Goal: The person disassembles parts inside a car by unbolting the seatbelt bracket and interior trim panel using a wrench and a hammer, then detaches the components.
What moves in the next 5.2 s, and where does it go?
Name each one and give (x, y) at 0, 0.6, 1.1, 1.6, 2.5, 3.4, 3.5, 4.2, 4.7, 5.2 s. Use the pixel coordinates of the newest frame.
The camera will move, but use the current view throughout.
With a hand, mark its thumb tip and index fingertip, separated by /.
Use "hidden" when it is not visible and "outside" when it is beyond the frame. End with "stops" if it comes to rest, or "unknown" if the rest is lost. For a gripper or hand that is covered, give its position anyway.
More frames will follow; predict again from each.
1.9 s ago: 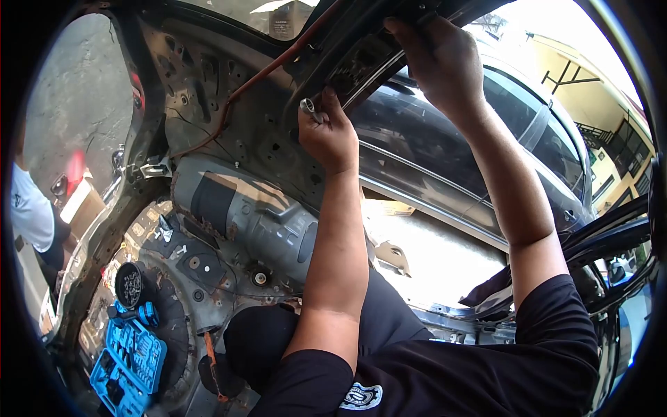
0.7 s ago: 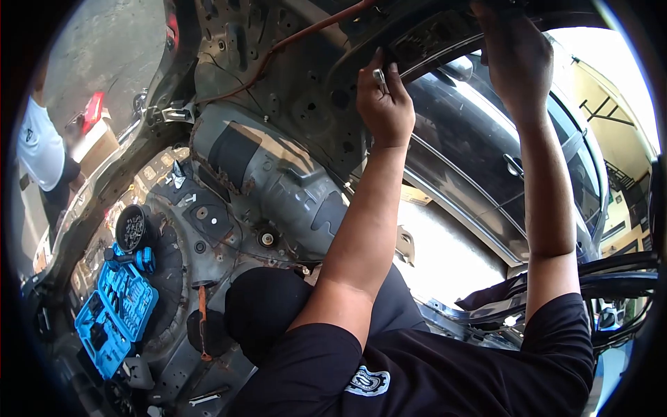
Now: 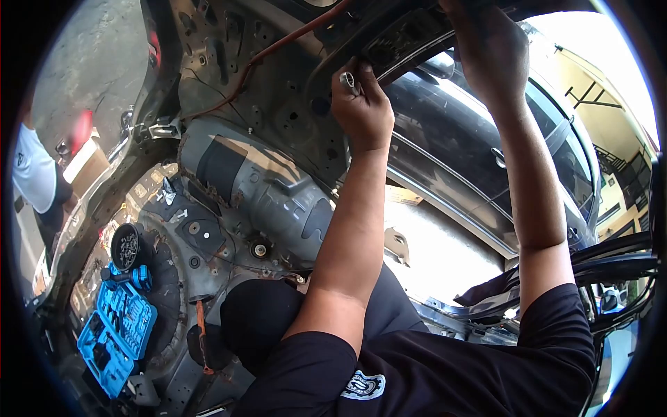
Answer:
silver combination wrench: (351, 87) (362, 90) (359, 90) (346, 84) (351, 85) (363, 97) (353, 73) (343, 87) (341, 128) (325, 100)
black metal seatbelt adjuster bracket: (401, 36) (414, 39) (412, 40) (413, 38) (414, 31) (417, 33) (418, 32) (383, 49) (396, 133) (398, 195)
left hand: (369, 64)/(358, 58) (365, 66)/(351, 63) (369, 67)/(359, 68) (365, 63)/(355, 63) (357, 62)/(348, 63) (349, 59)/(378, 76) (353, 58)/(364, 73) (349, 67)/(355, 80) (315, 93)/(328, 101) (371, 68)/(369, 64)
right hand: (449, 5)/(461, 29) (444, 11)/(449, 17) (442, 11)/(450, 20) (452, 14)/(449, 12) (451, 4)/(459, 25) (452, 11)/(456, 22) (452, 10)/(458, 21) (434, 20)/(438, 22) (451, 141)/(452, 130) (438, 180)/(425, 183)

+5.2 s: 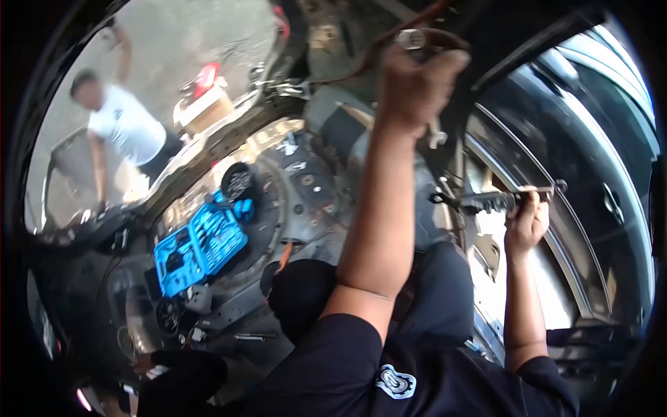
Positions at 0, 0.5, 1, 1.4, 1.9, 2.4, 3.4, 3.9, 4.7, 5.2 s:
silver combination wrench: (424, 89) (370, 173) (283, 295) (304, 345) (294, 334) (267, 287) (249, 224) (400, 227) hidden hidden
black metal seatbelt adjuster bracket: (495, 199) (404, 204) (254, 292) (273, 324) (266, 315) stops
left hand: (466, 64)/(465, 60) (393, 217)/(374, 185) (289, 284)/(284, 292) (284, 324)/(292, 332) (278, 318)/(280, 320) (242, 256)/(256, 254) (220, 242)/(237, 230) (267, 267)/(275, 264) (322, 275)/(323, 277) (264, 255)/(265, 257)
right hand: (531, 194)/(519, 193) (425, 189)/(418, 195) (368, 238)/(367, 233) (403, 292)/(402, 287) (396, 276)/(390, 271) (320, 230)/(299, 223) (275, 240)/(286, 238) (404, 242)/(399, 247) (401, 265)/(399, 271) (403, 277)/(399, 271)

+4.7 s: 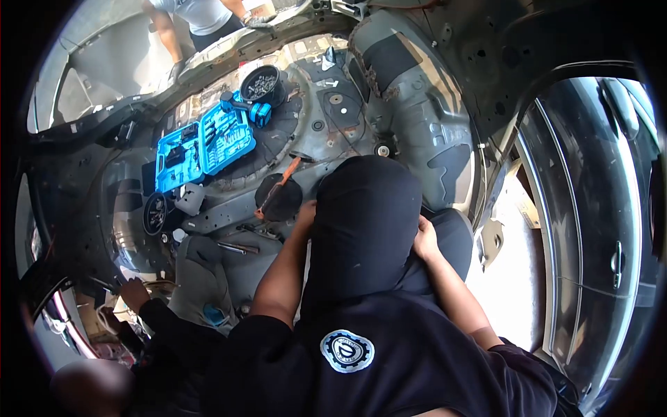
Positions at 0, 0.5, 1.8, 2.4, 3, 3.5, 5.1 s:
silver combination wrench: hidden hidden hidden (411, 199) (421, 203) (489, 182) hidden
left hand: (323, 200)/(323, 202) (269, 164)/(268, 166) (246, 84)/(241, 93) (310, 262)/(313, 255) (296, 258)/(303, 249) (418, 179)/(419, 142) unknown
right hand: (409, 217)/(405, 222) (407, 230)/(404, 223) (400, 213)/(398, 215) (412, 210)/(405, 217) (421, 213)/(415, 225) (485, 212)/(459, 224) unknown

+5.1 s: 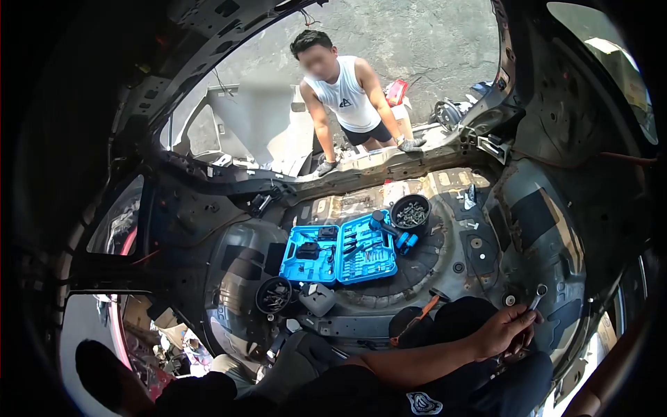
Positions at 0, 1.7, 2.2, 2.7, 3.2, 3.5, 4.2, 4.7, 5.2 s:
silver combination wrench: hidden hidden hidden hidden (499, 283) (495, 279) (491, 273) (490, 272) (496, 261)

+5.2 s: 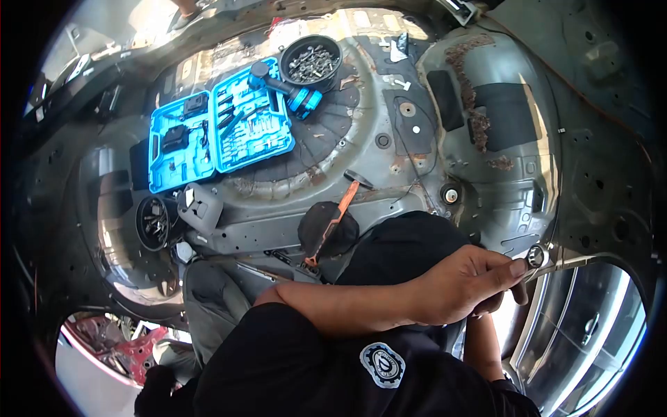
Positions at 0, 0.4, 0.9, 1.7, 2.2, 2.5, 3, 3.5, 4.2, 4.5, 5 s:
silver combination wrench: (524, 267) (529, 272) (508, 266) (515, 286) (508, 296) (512, 298) (519, 291) (527, 289) (529, 324) (531, 361) (552, 341)
left hand: (521, 261)/(518, 305) (521, 272)/(520, 308) (508, 249)/(510, 293) (515, 251)/(518, 296) (512, 261)/(514, 301) (516, 265)/(516, 305) (520, 268)/(517, 308) (521, 289)/(524, 310) (532, 325)/(509, 348) (535, 365)/(514, 372) (560, 339)/(541, 358)
right hand: (473, 260)/(482, 258) (472, 255)/(481, 254) (472, 252)/(479, 253) (473, 255)/(480, 256) (473, 256)/(479, 256) (472, 255)/(480, 255) (474, 254)/(480, 255) (473, 251)/(480, 252) (488, 225)/(495, 219) (503, 201)/(511, 189) (504, 199)/(512, 188)

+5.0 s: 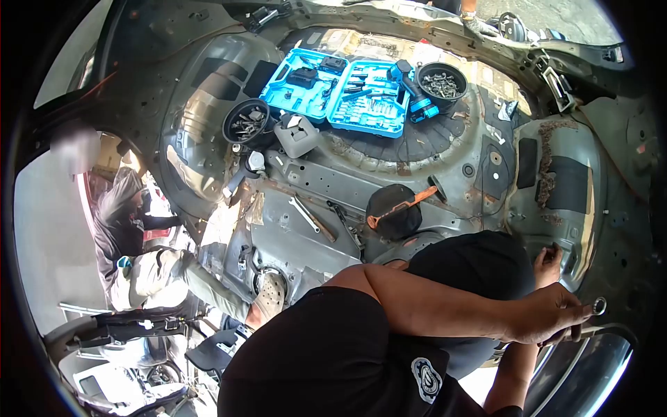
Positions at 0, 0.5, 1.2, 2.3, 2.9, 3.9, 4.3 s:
silver combination wrench: (584, 315) (579, 313) (568, 356) (415, 359) (424, 334) (380, 324) (344, 340)
left hand: (592, 309)/(568, 341) (582, 305)/(560, 340) (570, 352)/(547, 380) (413, 333)/(432, 340) (430, 309)/(437, 332) (373, 301)/(396, 325) (341, 321)/(356, 337)
right hand: (546, 249)/(555, 242) (534, 255)/(545, 249) (531, 265)/(539, 259) (525, 278)/(531, 272) (520, 332)/(529, 329) (516, 249)/(519, 247) (513, 250)/(518, 241)

